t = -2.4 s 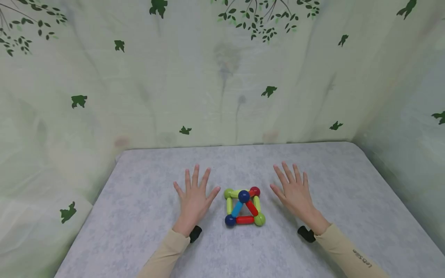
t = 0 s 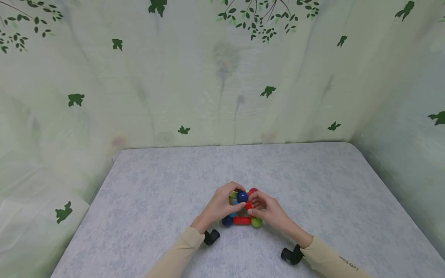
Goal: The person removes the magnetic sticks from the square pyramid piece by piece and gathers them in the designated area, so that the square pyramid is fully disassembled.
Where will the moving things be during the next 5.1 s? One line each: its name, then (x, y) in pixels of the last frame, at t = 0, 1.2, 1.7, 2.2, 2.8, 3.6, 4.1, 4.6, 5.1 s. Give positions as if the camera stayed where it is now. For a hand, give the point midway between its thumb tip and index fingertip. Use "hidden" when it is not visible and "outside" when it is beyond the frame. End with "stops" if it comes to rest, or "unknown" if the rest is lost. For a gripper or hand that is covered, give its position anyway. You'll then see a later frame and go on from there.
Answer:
red magnetic stick: (249, 207) (244, 216) (243, 219) (237, 220) (232, 220) (232, 219) (232, 219) (230, 205) (229, 204)
red magnetic stick: (250, 195) (249, 200) (251, 203) (249, 207) (248, 210) (248, 213) (248, 213) (240, 217) (234, 221)
lime green magnetic stick: (234, 195) hidden hidden hidden hidden hidden (247, 197) (249, 203) (248, 208)
light blue magnetic stick: (233, 214) hidden (233, 205) (231, 204) (230, 204) (234, 201) stops
right hand: (242, 206) (244, 199) (242, 202) (242, 207) (241, 209) (243, 203) (238, 195) (240, 202) (239, 208)

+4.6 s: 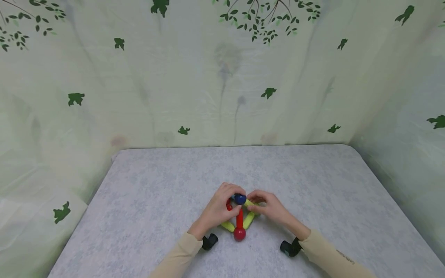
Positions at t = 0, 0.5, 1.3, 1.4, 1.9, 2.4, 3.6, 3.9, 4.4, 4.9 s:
dark blue magnetic ball: (240, 198) (239, 201) (233, 193) (232, 191) (231, 190) (228, 183) (236, 164) (239, 163) (237, 162) (235, 165)
lime green magnetic stick: (249, 204) (248, 209) (246, 211) (245, 210) (248, 211) (254, 211) (257, 216) stops
left hand: (237, 200) (238, 203) (232, 194) (229, 192) (228, 191) (225, 183) (231, 164) (234, 162) (233, 161) (226, 162)
right hand: (240, 203) (239, 209) (240, 212) (239, 212) (240, 212) (247, 212) (248, 195) stops

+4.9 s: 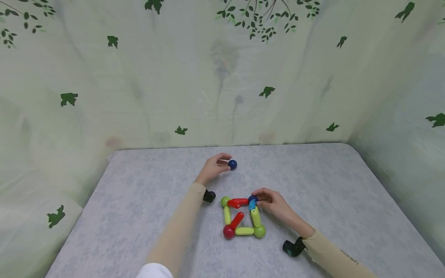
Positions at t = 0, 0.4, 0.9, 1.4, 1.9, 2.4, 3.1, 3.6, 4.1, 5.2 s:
red magnetic stick: (234, 205) (234, 205) (234, 205) (235, 204) (236, 205) (236, 202) (229, 195) (212, 183) (205, 172) (203, 169)
left hand: (224, 163) (220, 174) (225, 198) (230, 204) (231, 205) (232, 202) (227, 195) (209, 183) (203, 173) (199, 168)

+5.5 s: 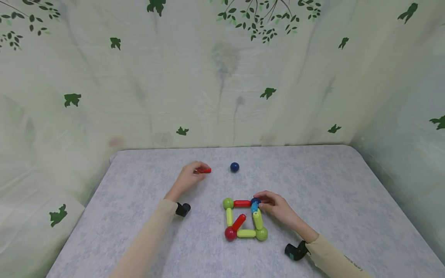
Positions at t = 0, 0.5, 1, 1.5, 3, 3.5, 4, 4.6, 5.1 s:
red magnetic stick: (239, 222) (239, 222) (239, 222) (238, 224) (213, 194) (203, 179) stops
left hand: (201, 172) (216, 196) (233, 219) (235, 226) (211, 195) (200, 179) (198, 174) (198, 174) (206, 181)

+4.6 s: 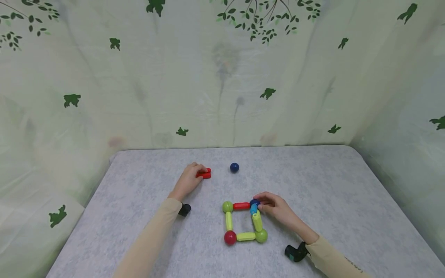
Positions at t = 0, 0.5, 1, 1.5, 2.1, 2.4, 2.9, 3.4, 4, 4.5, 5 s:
lime green magnetic stick: (257, 222) (257, 222) (257, 222) (257, 222) (253, 226) (253, 227) (252, 229) (245, 229) (214, 194) (205, 181) (204, 179)
left hand: (198, 175) (206, 181) (228, 205) (247, 221) (248, 228) (251, 232) (252, 233) (250, 232) (214, 194) (203, 181) (202, 179)

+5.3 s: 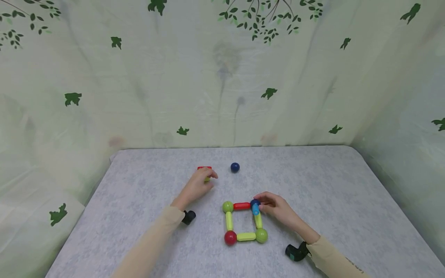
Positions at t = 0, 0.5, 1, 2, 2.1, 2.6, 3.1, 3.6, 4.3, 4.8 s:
light blue magnetic stick: (256, 209) (256, 209) (256, 211) (242, 202) (236, 198) (210, 188) (202, 183) stops
left hand: (209, 182) (232, 200) (251, 215) (239, 204) (233, 200) (207, 188) (199, 184) (197, 182) (218, 200) (225, 208)

